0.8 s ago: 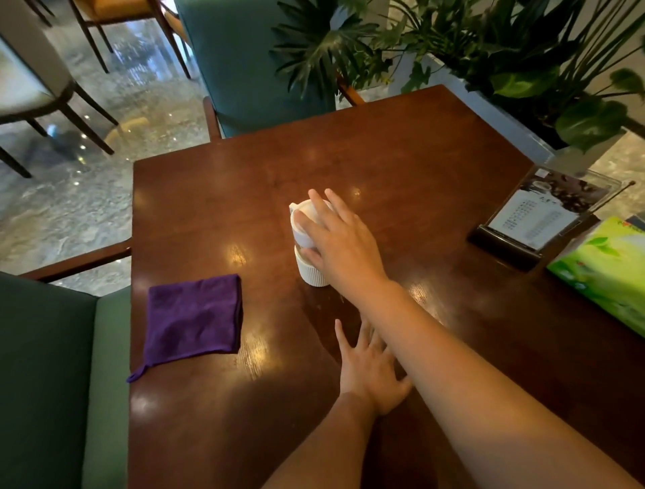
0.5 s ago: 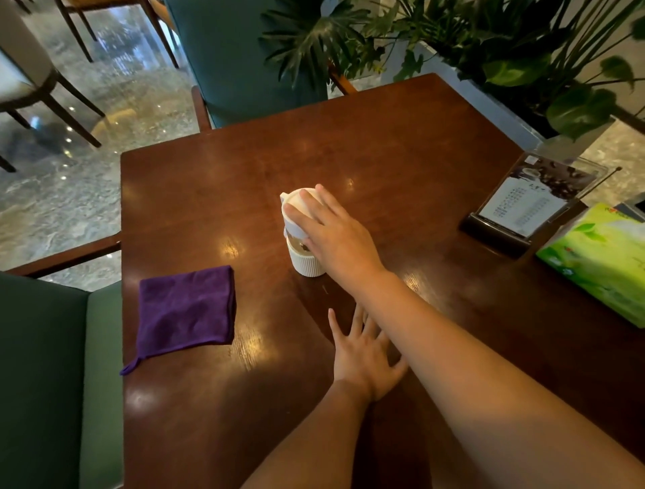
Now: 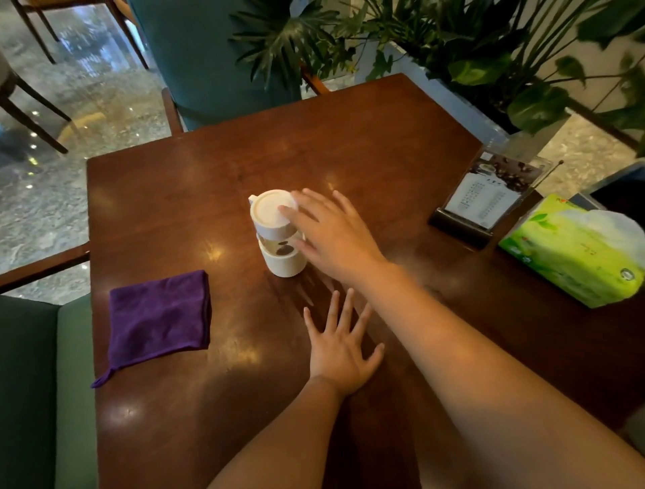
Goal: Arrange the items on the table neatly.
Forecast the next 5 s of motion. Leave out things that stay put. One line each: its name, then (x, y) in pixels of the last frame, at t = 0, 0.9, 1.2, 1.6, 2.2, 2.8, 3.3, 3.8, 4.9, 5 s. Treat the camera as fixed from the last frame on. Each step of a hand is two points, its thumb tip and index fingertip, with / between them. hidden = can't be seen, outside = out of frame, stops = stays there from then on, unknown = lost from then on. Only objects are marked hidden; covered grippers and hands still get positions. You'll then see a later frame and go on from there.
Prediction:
acrylic menu stand with dark base: (486, 198) (475, 198) (425, 204) (364, 221) (344, 211) (344, 213) (348, 207) stops
green tissue pack: (574, 250) (574, 250) (574, 250) (574, 250) (574, 250) (574, 250) (574, 250) (566, 243) (502, 237) (488, 227)
right hand: (307, 227)/(298, 197) (501, 169)/(504, 164) (439, 176)/(441, 165) (364, 188)/(361, 180) (348, 176)/(344, 169) (352, 179)/(347, 165) (474, 244)/(478, 216) (564, 265)/(588, 234) (526, 263)/(512, 228) (510, 254)/(497, 219)

